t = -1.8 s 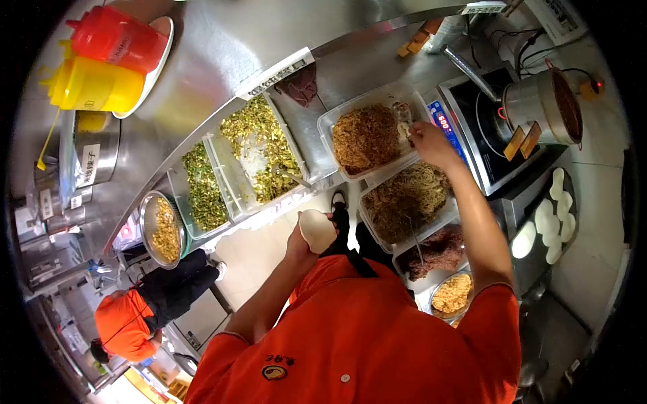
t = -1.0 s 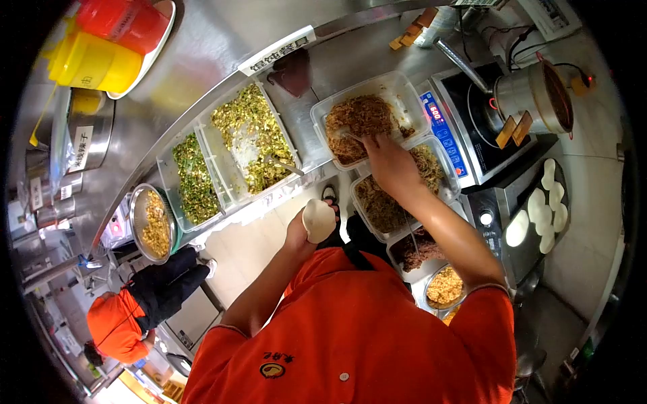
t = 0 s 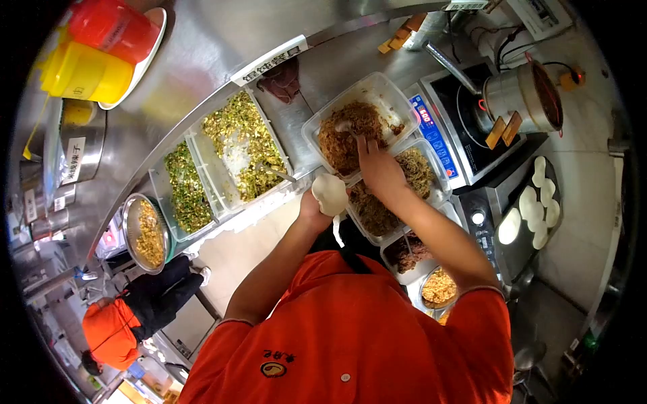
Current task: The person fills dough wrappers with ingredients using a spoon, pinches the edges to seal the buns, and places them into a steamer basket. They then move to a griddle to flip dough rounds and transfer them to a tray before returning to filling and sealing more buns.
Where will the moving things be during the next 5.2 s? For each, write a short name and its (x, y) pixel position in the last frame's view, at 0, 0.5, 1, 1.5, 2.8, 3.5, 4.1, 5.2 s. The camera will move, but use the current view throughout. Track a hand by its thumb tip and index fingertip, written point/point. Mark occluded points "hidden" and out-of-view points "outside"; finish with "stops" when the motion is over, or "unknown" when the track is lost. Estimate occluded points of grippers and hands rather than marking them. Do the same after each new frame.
dough wrapper for a bun: (330, 193) (329, 194) (329, 194) (326, 193) (321, 191) (331, 153) (321, 166) (317, 179)
metal spoon: (353, 132) (362, 142) (383, 141) (354, 162) (360, 167) (349, 161) (338, 193) (338, 205)
left hand: (320, 178)/(333, 173) (319, 179)/(332, 173) (320, 178)/(334, 175) (318, 176)/(332, 173) (309, 175)/(326, 171) (314, 139)/(331, 127) (296, 143)/(318, 135) (296, 158)/(317, 150)
right hand: (372, 160)/(364, 135) (387, 170)/(375, 143) (392, 177)/(389, 153) (379, 188)/(369, 161) (376, 170)/(369, 167) (379, 191)/(371, 171) (360, 208)/(347, 208) (385, 243)/(373, 218)

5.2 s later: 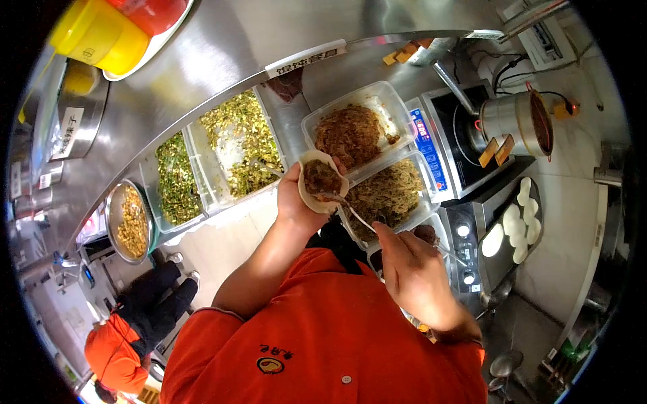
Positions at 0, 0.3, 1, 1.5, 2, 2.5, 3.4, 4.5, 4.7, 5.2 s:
dough wrapper for a bun: (322, 181) (322, 183) (322, 195) (309, 187) (287, 210) (300, 217) (326, 198) (309, 187) (316, 175) (319, 178)
metal spoon: (350, 208) (334, 209) (341, 216) (340, 209) (354, 166) (337, 149) (349, 168) (360, 165) (342, 183) (342, 205)
left hand: (304, 158)/(326, 152) (301, 160)/(320, 155) (302, 169)/(331, 167) (288, 173)/(312, 162) (271, 195)/(291, 187) (287, 205)/(304, 199) (317, 182)/(331, 177) (296, 176)/(309, 166) (304, 161)/(319, 150) (302, 159)/(328, 151)
right hand: (392, 248)/(383, 223) (362, 228)/(352, 221) (368, 229)/(354, 228) (366, 229)/(351, 227) (381, 186)/(369, 173) (355, 174)/(353, 156) (370, 194)/(367, 185) (388, 184)/(377, 180) (371, 204)/(363, 190) (366, 220)/(351, 219)

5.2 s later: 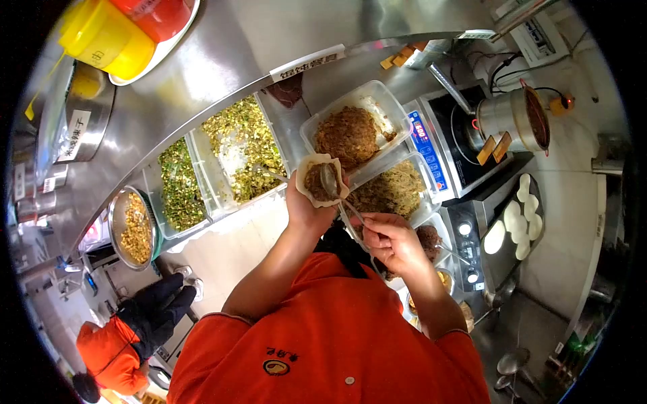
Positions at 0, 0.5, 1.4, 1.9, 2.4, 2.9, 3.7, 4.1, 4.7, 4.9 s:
dough wrapper for a bun: (321, 180) (300, 206) (304, 226) (302, 233) (314, 241) (314, 251) (316, 254) (308, 253) stops
metal spoon: (345, 202) (377, 164) hidden hidden hidden hidden (362, 166) stops
left hand: (304, 161)/(329, 153) (286, 194)/(302, 182) (287, 212)/(305, 201) (283, 216)/(305, 206) (299, 220)/(315, 216) (307, 227)/(321, 230) (308, 229)/(323, 230) (303, 228)/(321, 230) stops
right hand: (368, 219)/(354, 218) (393, 183)/(389, 174) (334, 172)/(338, 169) (321, 226)/(324, 223) (331, 230)/(333, 224) (337, 244)/(337, 235) (330, 238)/(334, 237) (331, 243)/(332, 236) (325, 240)/(324, 232) (320, 248)/(319, 240)

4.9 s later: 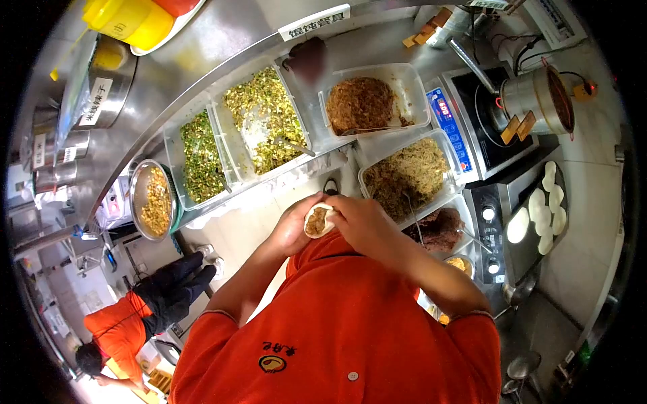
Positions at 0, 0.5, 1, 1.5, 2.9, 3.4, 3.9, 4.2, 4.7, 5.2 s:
dough wrapper for a bun: (318, 220) (316, 215) (309, 197) (311, 198) (311, 219) (311, 226) (312, 226) (312, 227) (316, 222) (324, 227)
left hand: (316, 193)/(332, 197) (312, 183)/(331, 194) (311, 196)/(320, 177) (306, 190)/(315, 173) (299, 186)/(318, 197) (304, 189)/(322, 197) (304, 191)/(324, 200) (302, 189)/(323, 200) (301, 191)/(323, 199) (317, 193)/(336, 206)
right hand: (333, 212)/(332, 205) (330, 211)/(331, 207) (329, 199)/(328, 190) (329, 198)/(328, 189) (329, 216)/(327, 204) (322, 225)/(320, 215) (328, 223)/(329, 215) (325, 225)/(327, 216) (334, 220)/(334, 211) (342, 234)/(344, 225)

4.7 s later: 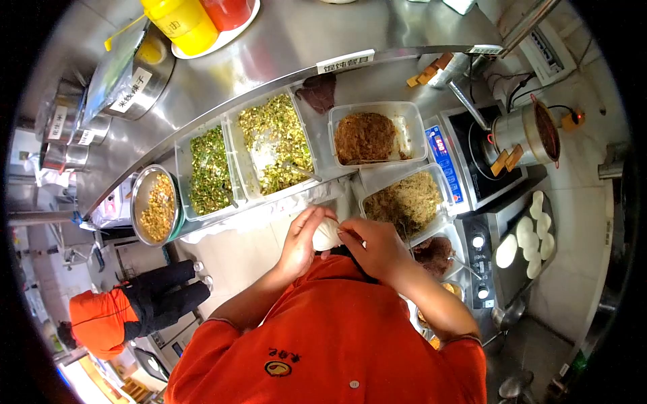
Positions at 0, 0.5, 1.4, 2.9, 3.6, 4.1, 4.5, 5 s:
dough wrapper for a bun: (327, 234) (334, 238) (208, 320) outside outside hidden hidden hidden
left hand: (315, 205)/(333, 215) (329, 209)/(344, 222) (200, 298)/(212, 297) outside outside outside (447, 366)/(447, 364) (511, 253)/(521, 227)
right hand: (344, 233)/(344, 225) (352, 243)/(353, 236) (210, 326)/(203, 325) outside outside outside outside outside

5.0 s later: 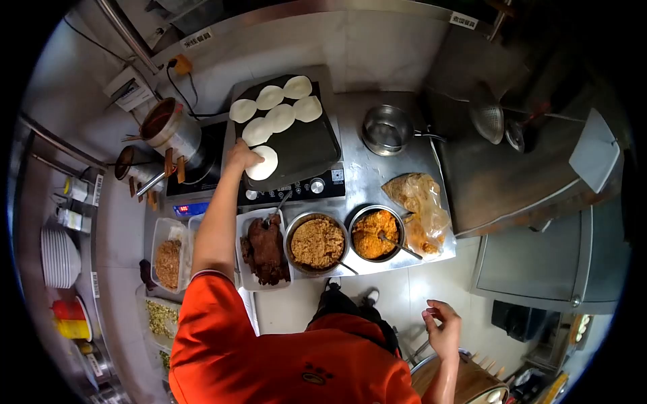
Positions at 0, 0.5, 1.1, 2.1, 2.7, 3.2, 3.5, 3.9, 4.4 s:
flat round dough wrapper: (262, 163) (269, 160) (295, 302) (181, 324) (179, 297) (181, 295) (184, 294) stops
left hand: (262, 157)/(241, 141) (262, 155)/(257, 147) (280, 303)/(278, 295) (165, 324)/(175, 312) (167, 294)/(170, 286) (170, 294)/(171, 286) (173, 295)/(173, 286) stops
right hand: (428, 311)/(432, 301) (428, 278)/(428, 267) (302, 295)/(300, 291) (167, 256)/(163, 250) (174, 271)/(176, 270) (167, 267)/(170, 266) (170, 259)/(171, 257) (167, 254)/(169, 251) (168, 253)/(169, 250)

